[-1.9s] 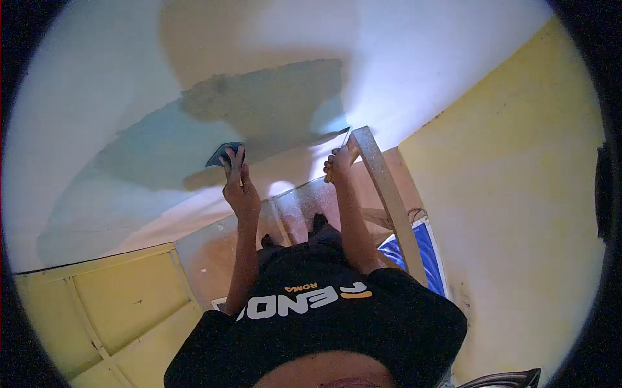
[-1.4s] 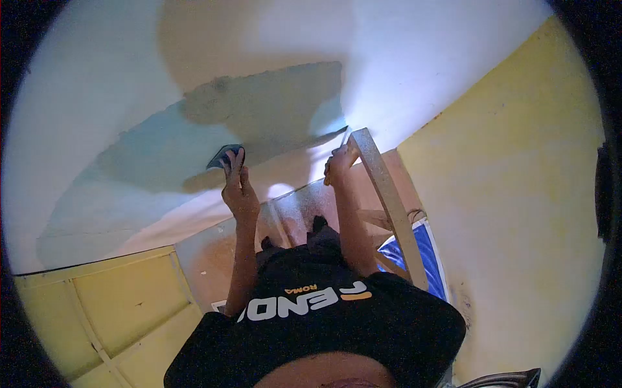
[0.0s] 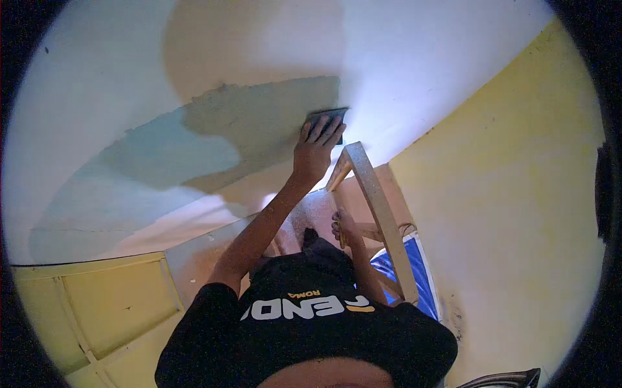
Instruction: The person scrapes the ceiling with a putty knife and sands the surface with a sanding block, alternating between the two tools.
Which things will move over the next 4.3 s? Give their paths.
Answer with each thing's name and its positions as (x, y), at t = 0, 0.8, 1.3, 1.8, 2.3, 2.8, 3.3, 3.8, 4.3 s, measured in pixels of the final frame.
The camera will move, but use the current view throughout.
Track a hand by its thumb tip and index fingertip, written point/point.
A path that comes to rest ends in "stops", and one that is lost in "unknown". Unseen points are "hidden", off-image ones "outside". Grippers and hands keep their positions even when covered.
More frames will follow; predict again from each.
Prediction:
dark blue sandpaper: (326, 125) (329, 131) (298, 167) (233, 195) (212, 204) (221, 200) (223, 172) (222, 155) (220, 153)
yellow-handled putty knife: (341, 225) (356, 223) (364, 203) (353, 144) (316, 157) (320, 149) stops
left hand: (330, 145)/(341, 125) (336, 151)/(347, 131) (296, 176)/(297, 168) (229, 194)/(233, 182) (204, 203)/(212, 196) (215, 202)/(221, 190) (227, 196)/(239, 177) (226, 179)/(235, 158) (225, 177)/(233, 157)
right hand: (340, 205)/(335, 219) (360, 210)/(351, 218) (367, 191)/(374, 180) (357, 134)/(358, 124) (312, 147)/(325, 136) (316, 144)/(328, 133) (319, 143)/(330, 134) (318, 150)/(328, 140) (315, 149)/(328, 140)

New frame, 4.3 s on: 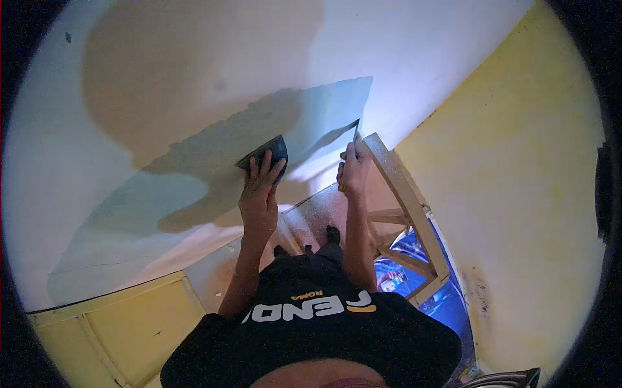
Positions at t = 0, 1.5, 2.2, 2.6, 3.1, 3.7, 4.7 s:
right hand: (349, 145)/(357, 135) (341, 148)/(354, 136) (346, 147)/(358, 133) (345, 153)/(353, 138) stops

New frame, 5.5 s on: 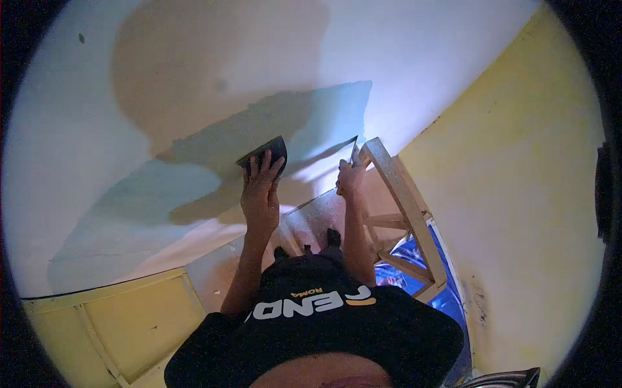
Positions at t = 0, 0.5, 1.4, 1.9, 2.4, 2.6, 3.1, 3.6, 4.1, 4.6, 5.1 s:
dark blue sandpaper: (265, 157) (265, 157) (263, 157) (260, 159) (260, 160) (275, 152) (356, 129) (318, 181) (277, 185) (206, 186) (212, 188)
yellow-handled putty knife: (351, 160) (352, 161) (354, 160) (352, 162) (352, 162) (350, 163) (367, 209) (374, 209) (364, 141) (351, 137) (353, 138)
left hand: (275, 177)/(279, 159) (275, 178)/(278, 159) (275, 177)/(278, 158) (271, 176)/(276, 160) (273, 180)/(276, 160) (290, 178)/(294, 155) (361, 150)/(365, 135) (327, 196)/(326, 191) (284, 212)/(288, 196) (229, 203)/(224, 185) (231, 200)/(226, 181)
right hand: (341, 167)/(358, 151) (344, 164)/(357, 149) (346, 160)/(352, 149) (345, 160)/(352, 150) (343, 161)/(352, 149) (343, 158)/(357, 145) (359, 205)/(366, 195) (373, 200)/(368, 192) (357, 143)/(368, 125) (345, 132)/(357, 117) (346, 136)/(357, 120)

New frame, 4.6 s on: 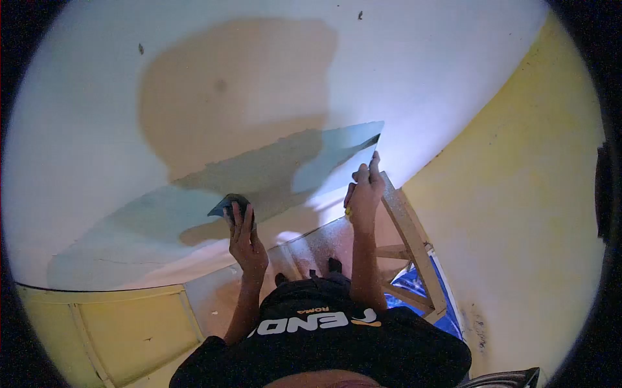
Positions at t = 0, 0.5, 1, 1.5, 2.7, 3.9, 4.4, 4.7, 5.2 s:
yellow-handled putty knife: (367, 170) (370, 171) (367, 173) (368, 174) (368, 180) (367, 184) stops
right hand: (363, 165)/(373, 152) (364, 168)/(373, 155) (364, 168)/(368, 157) (363, 171)/(368, 159) (364, 176)/(367, 167) (365, 178)/(364, 171) (363, 179)/(367, 172) stops

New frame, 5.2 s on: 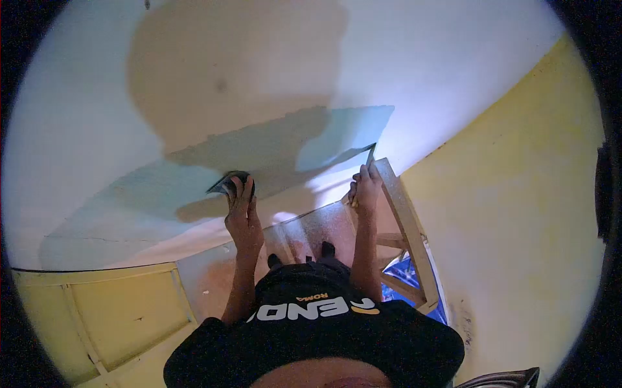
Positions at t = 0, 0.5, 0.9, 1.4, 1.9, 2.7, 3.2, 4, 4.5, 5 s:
dark blue sandpaper: (230, 183) (230, 183) (231, 183) (167, 210) (126, 262) (104, 273) (61, 270) (47, 273) (56, 262) (59, 262)
yellow-handled putty knife: (365, 169) (363, 173) (369, 169) (301, 213) (214, 238) (169, 282) (115, 300) (78, 262) (58, 265) (53, 264)
left hand: (251, 196)/(248, 178) (251, 197)/(248, 177) (251, 196)/(248, 177) (183, 236)/(178, 221) (141, 272)/(132, 262) (117, 282)/(110, 273) (71, 277)/(63, 269) (55, 273)/(49, 269) (64, 268)/(57, 261) (66, 269)/(60, 262)
right hand: (362, 166)/(367, 155) (354, 168)/(362, 158) (355, 168)/(367, 155) (293, 211)/(299, 192) (205, 231)/(208, 210) (163, 282)/(165, 280) (112, 302)/(119, 302) (78, 268)/(85, 270) (57, 268)/(63, 271) (51, 266)/(57, 269)

